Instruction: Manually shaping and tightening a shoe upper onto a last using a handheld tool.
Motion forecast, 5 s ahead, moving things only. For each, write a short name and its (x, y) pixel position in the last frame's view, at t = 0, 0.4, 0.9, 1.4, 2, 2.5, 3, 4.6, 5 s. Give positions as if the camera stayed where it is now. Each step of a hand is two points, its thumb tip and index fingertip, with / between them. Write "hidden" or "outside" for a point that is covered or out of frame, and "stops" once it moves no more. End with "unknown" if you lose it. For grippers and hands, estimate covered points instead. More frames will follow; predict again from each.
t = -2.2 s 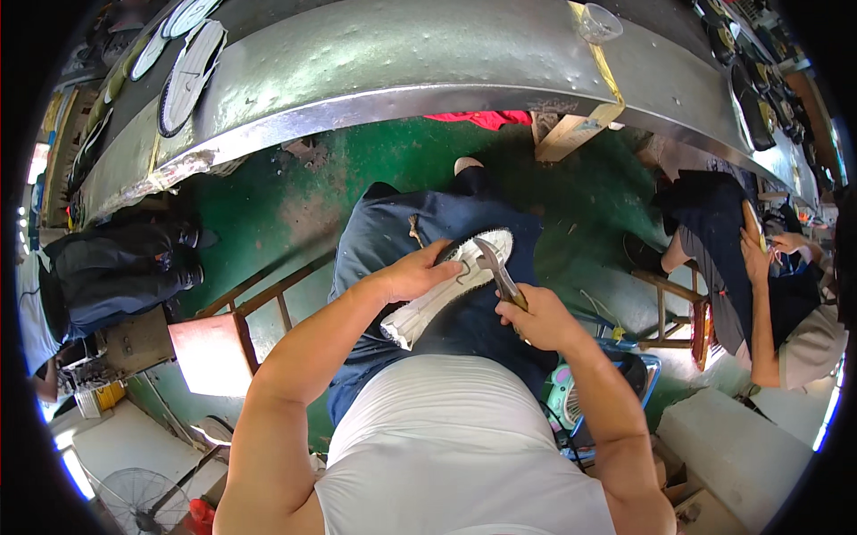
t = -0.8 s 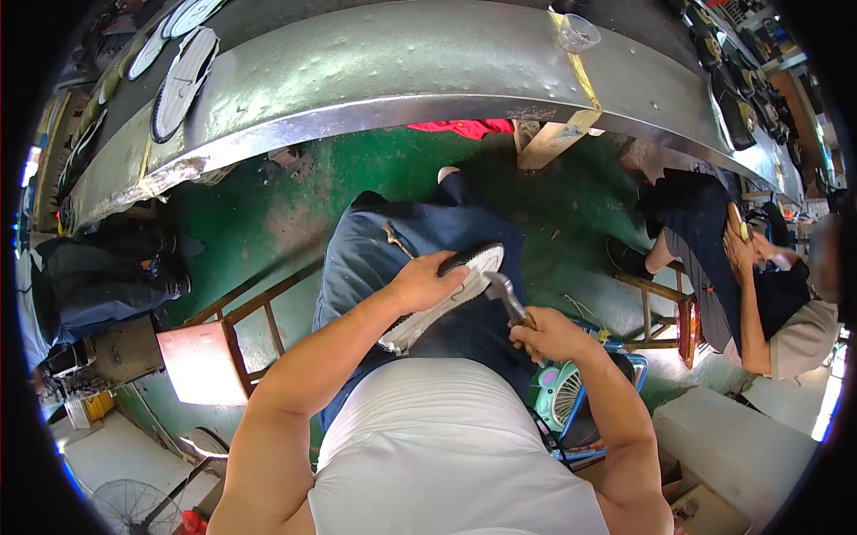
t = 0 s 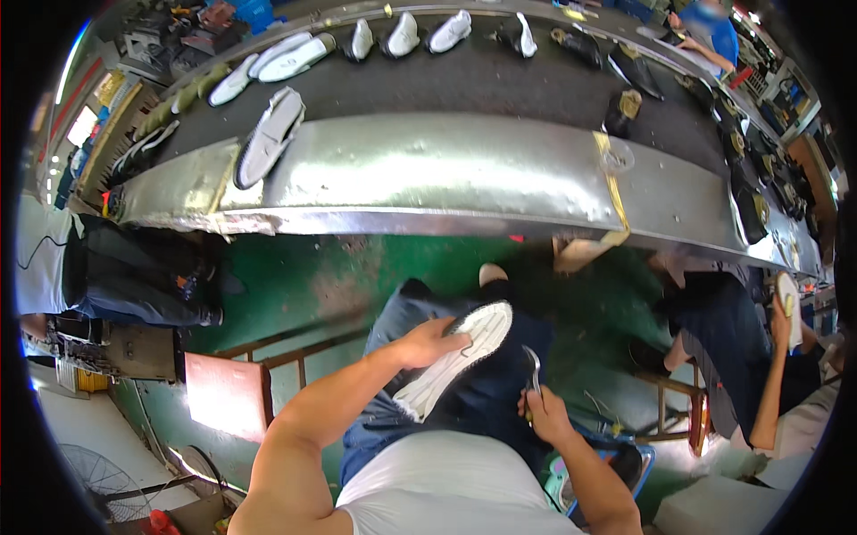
metal lasting pliers: (534, 380) (524, 365) (525, 339) (525, 319) (521, 343) (515, 357) (518, 359) (475, 383) (444, 390)
black laced shoe on last: (453, 358) (430, 93) (485, 70) (494, 78) stops
black laced shoe on last: (269, 136) (269, 136) (269, 136) (269, 136) (269, 136) (262, 134) (216, 273) (433, 365) (409, 371)
black laced shoe on last, marked insole: (400, 35) (400, 35) (400, 35) (416, 32) (375, 92) (344, 147) stops
black shoe on last, marked insole: (359, 40) (359, 40) (359, 40) (376, 32) (339, 81) (292, 149) stops
left hand: (467, 340)/(466, 330) (464, 70)/(435, 65) (485, 58)/(476, 60) (407, 48)/(378, 51) (341, 105)/(320, 120) (250, 148)/(230, 147) (217, 304)/(226, 280) (443, 341)/(441, 292) (401, 350)/(401, 312)
right hand: (529, 392)/(524, 400) (524, 376)/(518, 387) (530, 350)/(517, 362) (532, 316)/(517, 336) (527, 349)/(511, 366) (511, 373)/(505, 380) (502, 388)/(505, 384) (473, 417)/(470, 399) (446, 406)/(434, 404)

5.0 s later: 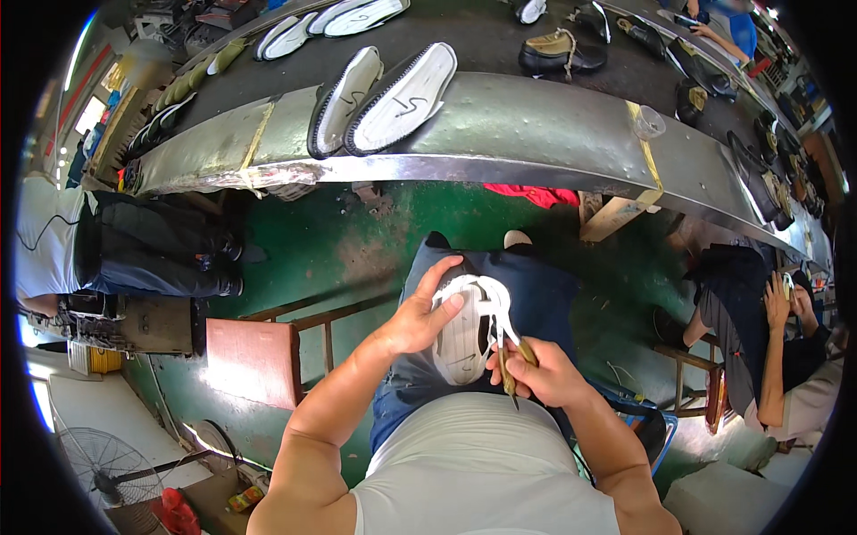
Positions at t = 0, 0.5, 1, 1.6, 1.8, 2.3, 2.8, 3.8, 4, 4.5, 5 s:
metal lasting pliers: (506, 338) (497, 312) (546, 334) (499, 257) (526, 265) (548, 321) (530, 342) (551, 326) (552, 298) (539, 314) (517, 329)
black laced shoe on last: (463, 324) (461, 322) (462, 321) (479, 335) (484, 316) (507, 320) (524, 323) (518, 316) stops
left hand: (461, 299)/(460, 261) (459, 287)/(461, 255) (458, 311)/(451, 261) (484, 347)/(459, 294) (466, 328)/(460, 306) (482, 339)/(499, 312) (494, 356)/(494, 312) (506, 325)/(517, 295) (514, 331)/(529, 300) (494, 334)/(487, 305) (494, 344)/(489, 307)
right hand: (509, 355)/(494, 354) (499, 335)/(502, 321) (538, 361)/(539, 347) (490, 289)/(491, 282) (511, 291)/(518, 291) (535, 344)/(539, 328) (553, 360)/(549, 331) (560, 358)/(559, 346) (555, 317)/(557, 309) (546, 336)/(553, 333) (526, 352)/(536, 354)

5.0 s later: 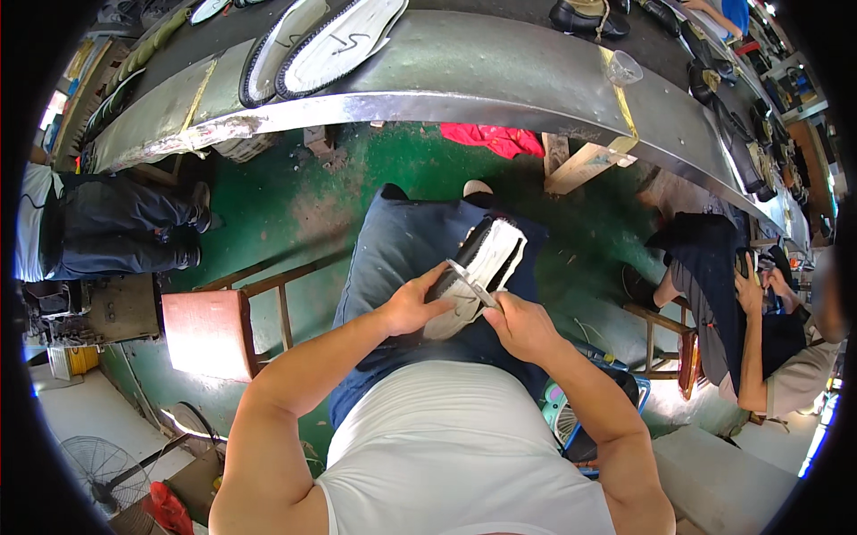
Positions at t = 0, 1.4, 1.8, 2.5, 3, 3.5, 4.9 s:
metal lasting pliers: (474, 286) (511, 283) (490, 276) (529, 262) (530, 283) (481, 303) (490, 289)
left hand: (450, 302)/(444, 261) (473, 267)/(459, 274) (460, 241)/(469, 243) (491, 255)/(479, 246) (491, 262)/(481, 249) (486, 253)/(476, 243) (462, 316)/(440, 256)
right hand: (484, 311)/(496, 313) (516, 306)/(513, 311) (494, 302)/(505, 301) (533, 283)/(532, 297) (533, 310)/(537, 317) (498, 329)/(501, 318) (500, 309)/(510, 316)

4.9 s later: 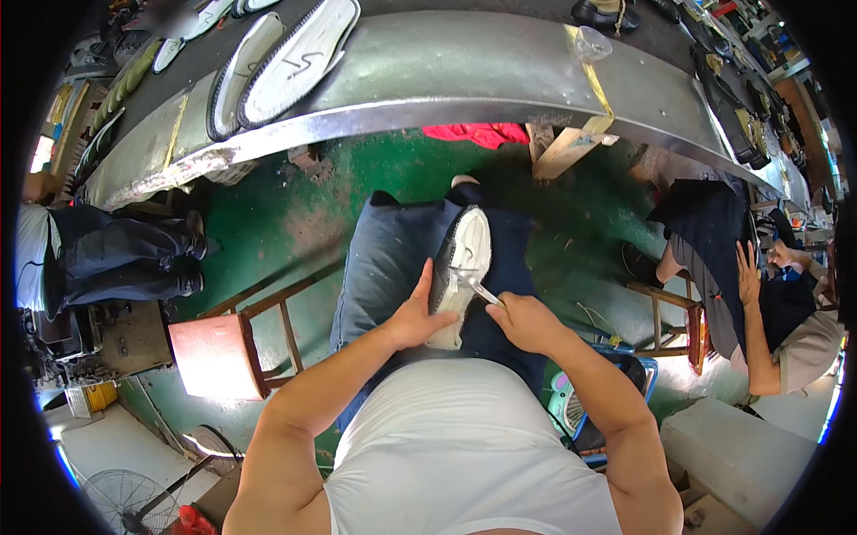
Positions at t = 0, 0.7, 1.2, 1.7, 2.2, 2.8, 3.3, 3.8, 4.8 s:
metal lasting pliers: (479, 290) (511, 278) (515, 271) (522, 277) (480, 281) (458, 244) (506, 273) (506, 267) (482, 305)
black laced shoe on last: (458, 276) outside outside stops
black laced shoe on last, marked insole: (300, 62) (300, 62) (320, 47) (281, 91) (423, 276) (419, 272) (424, 264) (459, 260) (469, 283)
left hand: (455, 319)/(428, 262) outside (363, 23)/(337, 19) (344, 58)/(337, 30) (420, 228)/(419, 193) (415, 229)/(419, 192) (430, 255)/(410, 203) (441, 247)/(430, 221) (447, 299)/(439, 271)
right hand: (490, 309)/(503, 315) (518, 293)/(508, 307) (523, 280)/(507, 298) (520, 295)/(513, 301) (483, 323)/(477, 308) (463, 270)/(467, 257) (502, 307)/(501, 287) (478, 278)/(487, 268) (514, 320)/(507, 294)

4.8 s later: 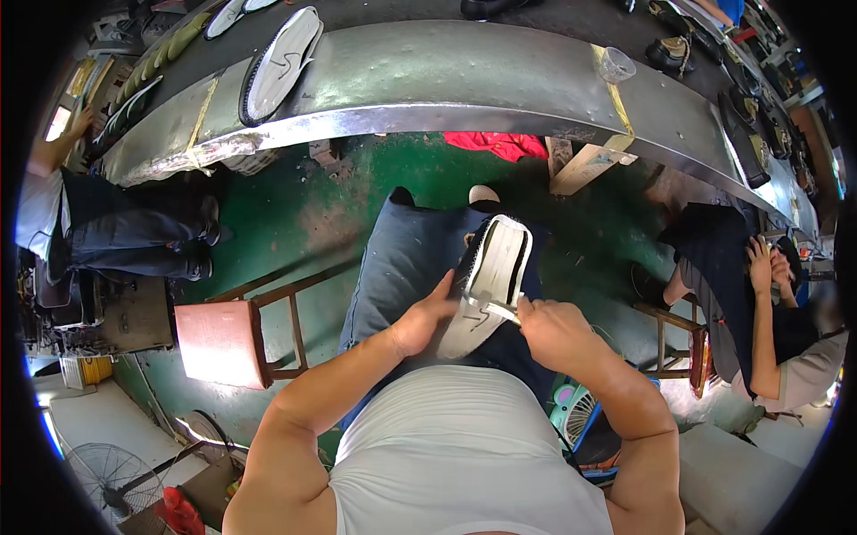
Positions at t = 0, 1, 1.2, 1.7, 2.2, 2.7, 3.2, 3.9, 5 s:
metal lasting pliers: (495, 309) (517, 267) (542, 291) (523, 297) (508, 285) (488, 288) (487, 282) (526, 268) (488, 330)
black laced shoe on last, marked insole: (485, 286) (482, 271) (475, 266) (473, 281) (485, 281) (470, 273) stops
left hand: (462, 301)/(454, 273) (468, 332)/(444, 263) (435, 319)/(440, 254) (465, 284)/(460, 254) (470, 280)/(461, 285) (460, 261)/(455, 239) (460, 263)/(448, 238) (463, 264)/(472, 236) (476, 270)/(460, 238)
right hand: (526, 327)/(521, 300) (521, 290)/(532, 290) (533, 316)/(531, 311) (528, 332)/(528, 324) (521, 313)/(527, 315) (491, 314)/(500, 310) (483, 309)/(484, 308) (529, 284)/(521, 298) (505, 349)/(513, 337)

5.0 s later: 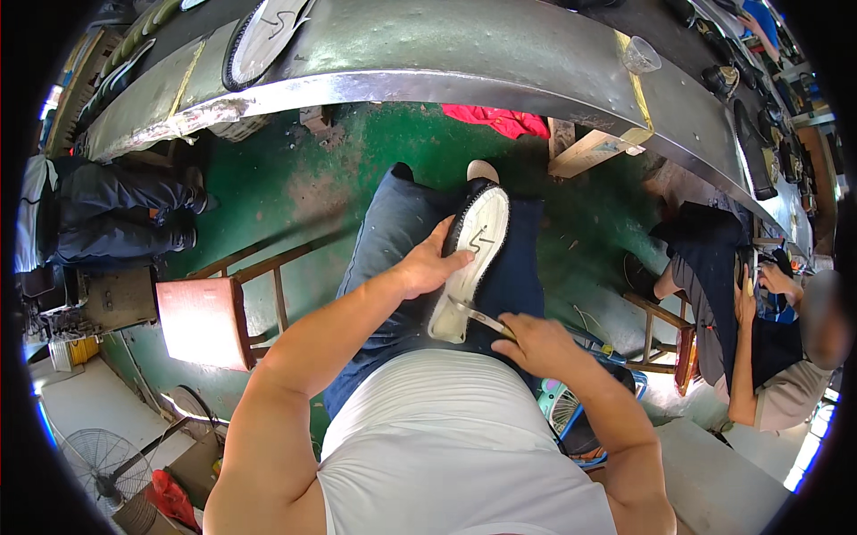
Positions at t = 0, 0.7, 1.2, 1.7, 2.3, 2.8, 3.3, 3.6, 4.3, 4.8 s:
metal lasting pliers: (482, 318) (517, 258) (513, 290) (508, 285) (508, 278) (524, 277) (493, 279) (496, 266) (493, 250) (510, 241)
black laced shoe on last, marked insole: (469, 262) (463, 258) (465, 255) outside outside stops
black shoe on last, marked insole: (265, 35) (265, 35) (265, 35) (265, 35) (247, 50) (427, 261) (446, 271) (450, 267) (453, 262) (458, 259)
left hand: (473, 254)/(456, 218) (448, 291)/(433, 247) (444, 295)/(434, 243) outside outside (423, 223)/(403, 161) (438, 219)/(445, 183) (450, 217)/(451, 180) (452, 208)/(460, 183) (434, 255)/(451, 206)
right hand: (499, 340)/(507, 327) (518, 283)/(513, 294) (515, 305)/(505, 315) (517, 295)/(497, 308) (517, 289)/(494, 304) (518, 314)/(511, 295) (486, 311)/(476, 293) (497, 298)/(487, 293) (513, 294)/(522, 289) (479, 277)/(500, 269)

